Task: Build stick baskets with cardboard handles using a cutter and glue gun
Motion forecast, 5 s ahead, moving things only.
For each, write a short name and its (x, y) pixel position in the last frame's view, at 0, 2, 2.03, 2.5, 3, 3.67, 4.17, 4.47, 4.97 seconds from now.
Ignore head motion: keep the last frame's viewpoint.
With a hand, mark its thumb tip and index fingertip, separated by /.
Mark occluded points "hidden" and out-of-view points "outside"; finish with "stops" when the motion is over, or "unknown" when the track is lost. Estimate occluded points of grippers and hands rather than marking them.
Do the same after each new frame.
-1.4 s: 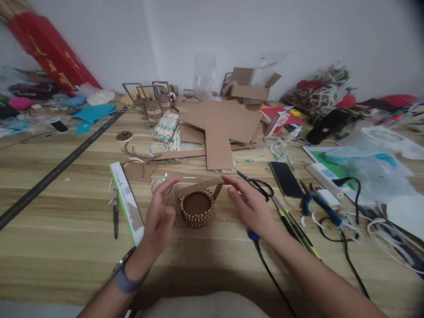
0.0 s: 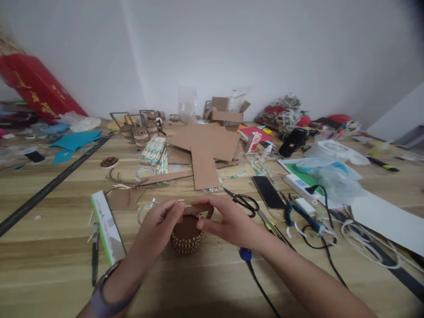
stick basket with cardboard handle: (187, 234) (232, 169) stops
green and white plastic wrappers: (261, 166) (280, 139) (281, 142) (242, 247) (216, 251) (227, 298) (206, 272) (195, 285) (170, 281)
left hand: (182, 200)/(175, 222) (233, 149)/(230, 150) (233, 151)/(230, 150) (248, 259)/(239, 220) (223, 263)/(230, 256) (220, 293)/(221, 301) (212, 272)/(206, 280) (203, 255)/(194, 274) (176, 241)/(180, 278)
right hand: (193, 227)/(189, 206) (275, 144)/(275, 145) (277, 149)/(276, 150) (240, 246)/(231, 252) (216, 252)/(206, 234) (230, 274)/(246, 306) (227, 298)/(204, 290) (219, 315)/(194, 285) (181, 311)/(171, 288)

